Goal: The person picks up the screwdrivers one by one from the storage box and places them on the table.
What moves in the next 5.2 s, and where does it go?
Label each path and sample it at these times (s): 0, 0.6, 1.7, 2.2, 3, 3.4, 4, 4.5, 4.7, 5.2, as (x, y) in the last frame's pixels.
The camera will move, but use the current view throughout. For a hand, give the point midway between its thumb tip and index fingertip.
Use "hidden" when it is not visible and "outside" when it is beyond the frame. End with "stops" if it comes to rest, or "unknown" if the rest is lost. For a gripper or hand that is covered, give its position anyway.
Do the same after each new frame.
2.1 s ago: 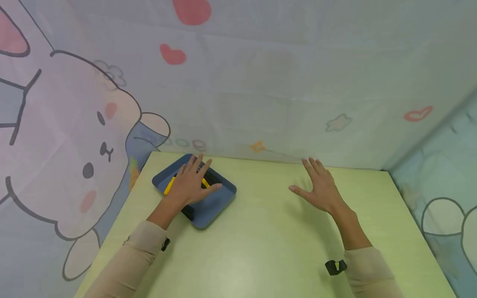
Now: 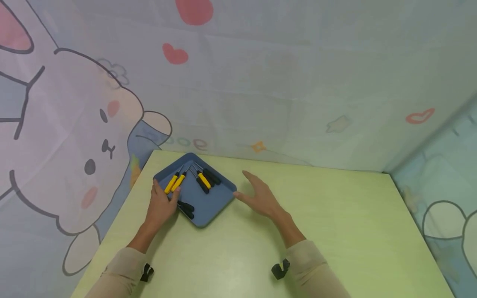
blue plastic storage tray: (195, 190) (195, 190) (196, 193) (205, 196) (227, 195) (240, 198) (256, 203) (266, 203) stops
left hand: (169, 181) (174, 184) (169, 189) (177, 186) (199, 179) (212, 180) (228, 182) (239, 180) stops
right hand: (238, 180) (231, 180) (232, 186) (237, 193) (254, 193) (266, 198) (279, 209) (289, 211) stops

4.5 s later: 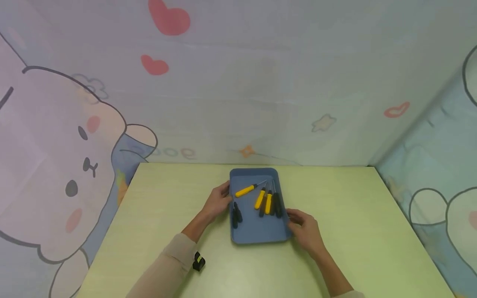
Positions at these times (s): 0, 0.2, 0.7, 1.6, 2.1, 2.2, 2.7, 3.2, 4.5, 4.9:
left hand: (230, 186) (231, 184) (231, 184) (230, 183) (230, 184) (231, 184) (232, 183) (231, 183) (241, 176) (242, 177)
right hand: (282, 213) (282, 211) (280, 211) (280, 209) (279, 210) (279, 209) (281, 210) (279, 207) (277, 192) (278, 192)

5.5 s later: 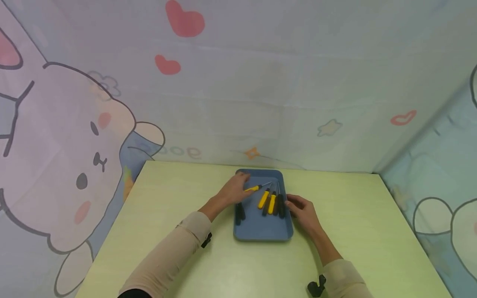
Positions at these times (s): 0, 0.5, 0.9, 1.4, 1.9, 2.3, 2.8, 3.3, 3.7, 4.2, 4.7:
yellow-handled screwdriver: (255, 189) (255, 189) (254, 189) (255, 189) (255, 187) (258, 186) (261, 184) (261, 182) (255, 183) (247, 185) (241, 185)
left hand: (250, 182) (251, 184) (251, 187) (252, 186) (252, 184) (255, 184) (260, 181) (260, 180) (253, 181) (246, 181) (241, 182)

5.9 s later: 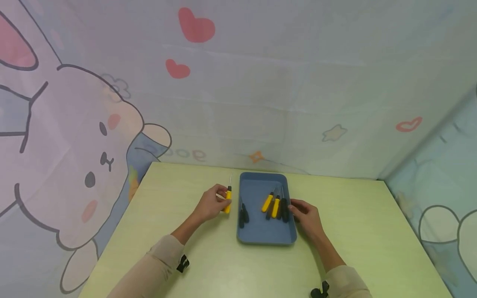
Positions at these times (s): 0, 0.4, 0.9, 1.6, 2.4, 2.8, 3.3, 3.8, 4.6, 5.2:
left hand: (228, 193) (226, 194) (227, 195) (226, 201) (225, 199) (226, 199) (226, 200) (226, 196) (233, 184) (240, 182)

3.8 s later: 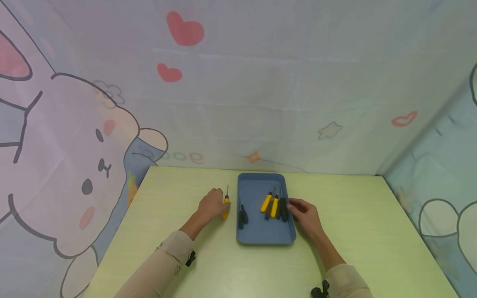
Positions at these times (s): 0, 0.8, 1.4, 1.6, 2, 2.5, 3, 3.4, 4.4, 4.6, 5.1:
left hand: (225, 197) (231, 185) (237, 183) (240, 184) (245, 184) (251, 187) (257, 188) (261, 190) (264, 199) stops

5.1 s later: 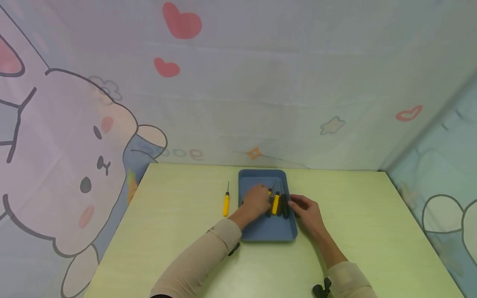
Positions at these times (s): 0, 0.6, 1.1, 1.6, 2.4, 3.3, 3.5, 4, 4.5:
yellow-handled screwdriver: (268, 195) (269, 191) (265, 195) (265, 194) (264, 187) (248, 182) (246, 182) (239, 182) (235, 184)
left hand: (264, 196) (263, 193) (260, 194) (259, 196) (261, 184) (247, 179) (244, 179) (239, 179) (234, 182)

